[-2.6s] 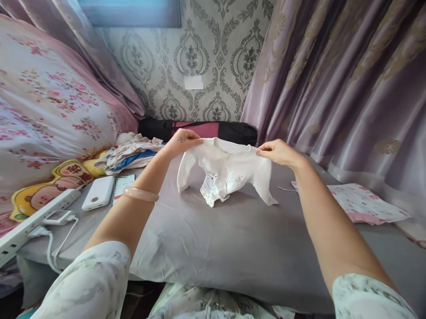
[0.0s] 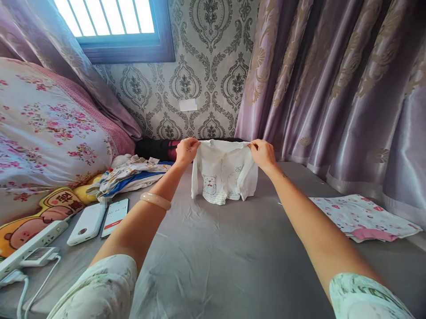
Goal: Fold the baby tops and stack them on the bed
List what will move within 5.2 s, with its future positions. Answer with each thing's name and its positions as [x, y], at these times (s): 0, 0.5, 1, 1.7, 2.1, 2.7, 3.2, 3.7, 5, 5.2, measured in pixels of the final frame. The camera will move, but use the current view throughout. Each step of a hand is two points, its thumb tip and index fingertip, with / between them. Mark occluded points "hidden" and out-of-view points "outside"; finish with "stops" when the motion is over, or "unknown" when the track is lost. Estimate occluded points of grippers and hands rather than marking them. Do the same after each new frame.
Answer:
white long-sleeved baby top with bear print: [224, 170] [223, 174] [223, 204] [226, 218] [224, 212] [221, 203] [222, 206] [222, 206] [219, 200] [219, 200]
left hand: [200, 144]/[200, 145] [196, 148]/[196, 150] [182, 154]/[181, 155] [202, 184]/[204, 184] [203, 180]/[204, 180] [204, 174]/[204, 176] [210, 177]/[209, 178] [209, 176]/[208, 177] [241, 187]/[241, 183] [242, 187]/[242, 182]
right hand: [249, 143]/[247, 147] [249, 148]/[249, 152] [256, 161]/[255, 164] [242, 185]/[242, 187] [240, 182]/[240, 184] [236, 177]/[236, 179] [231, 177]/[230, 178] [231, 178]/[231, 177] [267, 190]/[261, 188] [274, 198]/[264, 193]

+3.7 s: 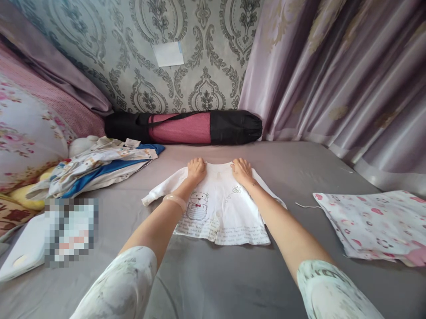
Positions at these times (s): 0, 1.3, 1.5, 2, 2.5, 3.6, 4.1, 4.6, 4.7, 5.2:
left hand: [204, 164]/[203, 164] [246, 179]/[246, 171] [246, 179]/[247, 171] [245, 179]/[246, 172] [246, 177]/[244, 170] [248, 179]/[245, 169] [249, 178]/[245, 169] [230, 194]/[229, 186] [219, 201]/[221, 191] [163, 200]/[170, 197]
right hand: [233, 165]/[233, 164] [283, 187]/[274, 182] [292, 198]/[277, 189] [289, 191]/[289, 189] [294, 178]/[293, 177] [252, 180]/[253, 173] [279, 184]/[277, 176] [231, 175]/[232, 166] [224, 172]/[228, 165] [223, 170]/[229, 163]

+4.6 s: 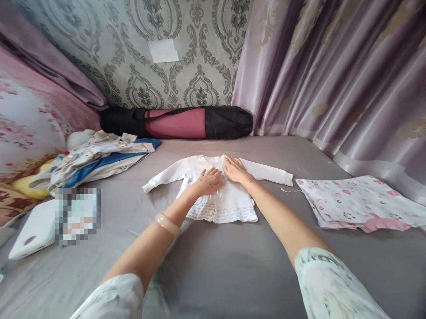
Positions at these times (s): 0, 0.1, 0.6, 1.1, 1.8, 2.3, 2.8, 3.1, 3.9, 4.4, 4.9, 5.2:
left hand: [223, 181]/[223, 175] [214, 188]/[215, 179] [163, 185]/[169, 184] [148, 179]/[151, 180] [164, 185]/[157, 185] [146, 168]/[145, 169] [144, 171]/[144, 171] [168, 165]/[171, 162] [166, 173]/[162, 167] [157, 171]/[153, 166] [156, 174]/[154, 174] [166, 183]/[165, 184]
right hand: [224, 165]/[225, 158] [218, 163]/[222, 157] [217, 161]/[223, 155] [191, 164]/[194, 158] unknown

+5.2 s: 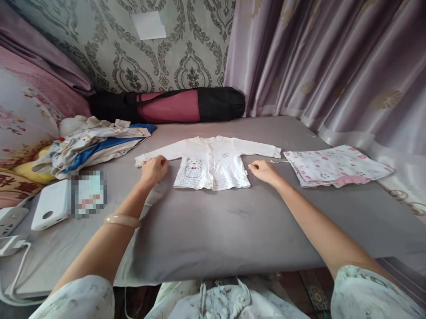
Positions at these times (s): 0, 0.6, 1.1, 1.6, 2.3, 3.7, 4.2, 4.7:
left hand: [167, 162]/[166, 164] [184, 175]/[179, 180] [182, 170]/[178, 171] [181, 176]/[178, 170] [208, 183]/[205, 186] [181, 165]/[177, 164] [198, 165]/[199, 159] [202, 167]/[199, 158]
right hand: [249, 166]/[249, 172] [243, 174]/[245, 177] [242, 171]/[244, 169] [244, 172]/[243, 173] [216, 178]/[217, 183] [218, 167]/[218, 158] stops

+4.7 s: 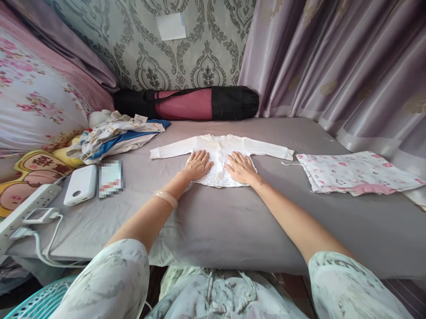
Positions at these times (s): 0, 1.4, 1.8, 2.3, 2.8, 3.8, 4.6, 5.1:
left hand: [211, 163]/[209, 155] [219, 163]/[220, 157] [228, 164]/[224, 158] [229, 165]/[223, 157] [230, 165]/[222, 156] [231, 166]/[222, 157] [240, 151]/[240, 143] [250, 150]/[246, 140]
right hand: [226, 166]/[228, 156] [217, 202]/[211, 195] [239, 166]/[236, 159] [237, 163]/[236, 160] [235, 147]/[239, 141] [284, 150]/[282, 148] [284, 146]/[282, 143] [282, 120]/[285, 123]

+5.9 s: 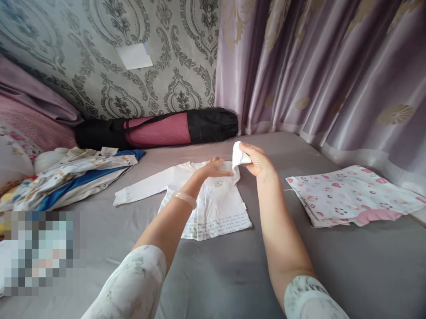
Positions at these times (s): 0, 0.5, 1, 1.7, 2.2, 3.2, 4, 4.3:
left hand: [232, 174]/[227, 159] [187, 171]/[188, 169] [190, 167]/[191, 165] [186, 173]/[189, 167] [185, 177]/[191, 169] [192, 179]/[193, 174] stops
right hand: [236, 143]/[239, 144] [211, 160]/[214, 157] [202, 167]/[201, 166] [218, 167]/[218, 160] [215, 173]/[222, 164] [214, 171]/[223, 163] [202, 168]/[209, 161] [201, 168]/[208, 161]

